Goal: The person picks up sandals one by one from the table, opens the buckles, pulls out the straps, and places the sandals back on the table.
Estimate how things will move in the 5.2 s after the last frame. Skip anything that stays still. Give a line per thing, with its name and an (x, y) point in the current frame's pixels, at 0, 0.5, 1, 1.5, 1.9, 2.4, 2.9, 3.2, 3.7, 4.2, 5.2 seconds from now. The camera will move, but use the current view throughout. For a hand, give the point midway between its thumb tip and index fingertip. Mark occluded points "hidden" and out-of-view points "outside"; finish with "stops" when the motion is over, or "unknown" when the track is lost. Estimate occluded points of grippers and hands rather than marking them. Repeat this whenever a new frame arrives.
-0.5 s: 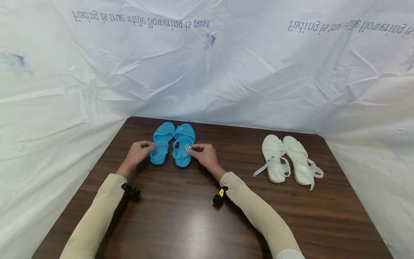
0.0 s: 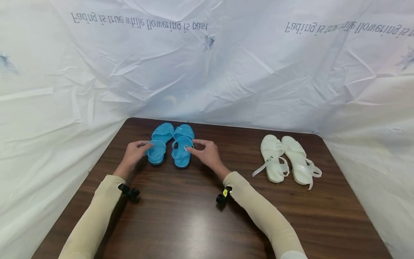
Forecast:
blue plastic sandal: (160, 143) (158, 138) (169, 130) (184, 134) (195, 138) (208, 151) (216, 169) (219, 178) (220, 183) stops
left hand: (151, 143) (148, 135) (158, 130) (173, 135) (186, 142) (200, 157) (209, 173) (212, 180) (215, 188) (214, 191) (208, 195)
right hand: (191, 145) (185, 140) (181, 136) (188, 137) (200, 144) (215, 159) (223, 176) (226, 184) (228, 191) (229, 194) (209, 193)

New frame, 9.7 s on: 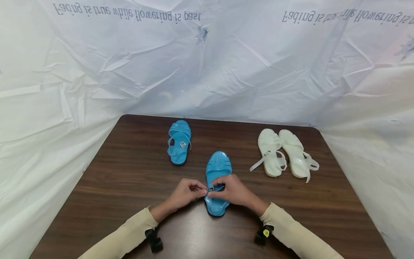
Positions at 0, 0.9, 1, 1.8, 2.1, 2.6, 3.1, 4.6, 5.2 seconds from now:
left hand: (208, 193) (207, 194) (207, 194) (208, 193) (207, 196) (206, 194) (210, 190) (196, 197) (215, 188)
right hand: (209, 194) (209, 195) (209, 193) (210, 195) (209, 194) (208, 195) (210, 196) (214, 187) (218, 187)

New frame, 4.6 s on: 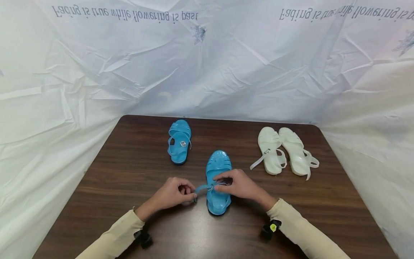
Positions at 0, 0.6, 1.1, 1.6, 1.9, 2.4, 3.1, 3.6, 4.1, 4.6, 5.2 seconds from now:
left hand: (196, 196) (215, 187) (217, 192) (215, 191) stops
right hand: (214, 186) (218, 186) (217, 187) (219, 189) (221, 189) (215, 187) (220, 189) (222, 182) (215, 189) (219, 189) (228, 187)

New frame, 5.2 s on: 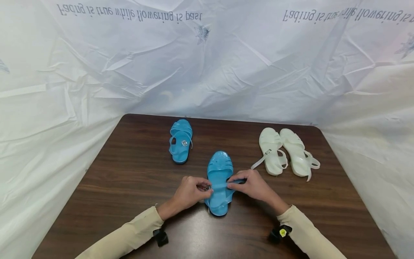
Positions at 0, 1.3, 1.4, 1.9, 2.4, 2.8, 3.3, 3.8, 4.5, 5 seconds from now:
blue plastic sandal: (220, 183) (219, 183) (219, 183) (220, 183) (220, 183) (219, 183) (219, 183) (215, 175) (197, 147) (180, 136)
left hand: (213, 190) (213, 190) (213, 189) (213, 190) (214, 190) (215, 190) (214, 188) (209, 179) (189, 151) (171, 138)
right hand: (229, 187) (215, 171) (212, 172) (219, 173) (231, 187) (228, 190) (226, 191) (223, 183) (203, 153) (184, 138)

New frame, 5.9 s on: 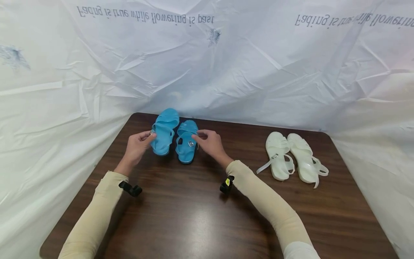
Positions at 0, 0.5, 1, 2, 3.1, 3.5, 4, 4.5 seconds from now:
left hand: (154, 133) (153, 138) (155, 140) (155, 138) (224, 135) (249, 144) (269, 151) (280, 154)
right hand: (194, 134) (192, 142) (191, 145) (193, 144) (259, 137) (283, 146) (293, 159) (293, 161)

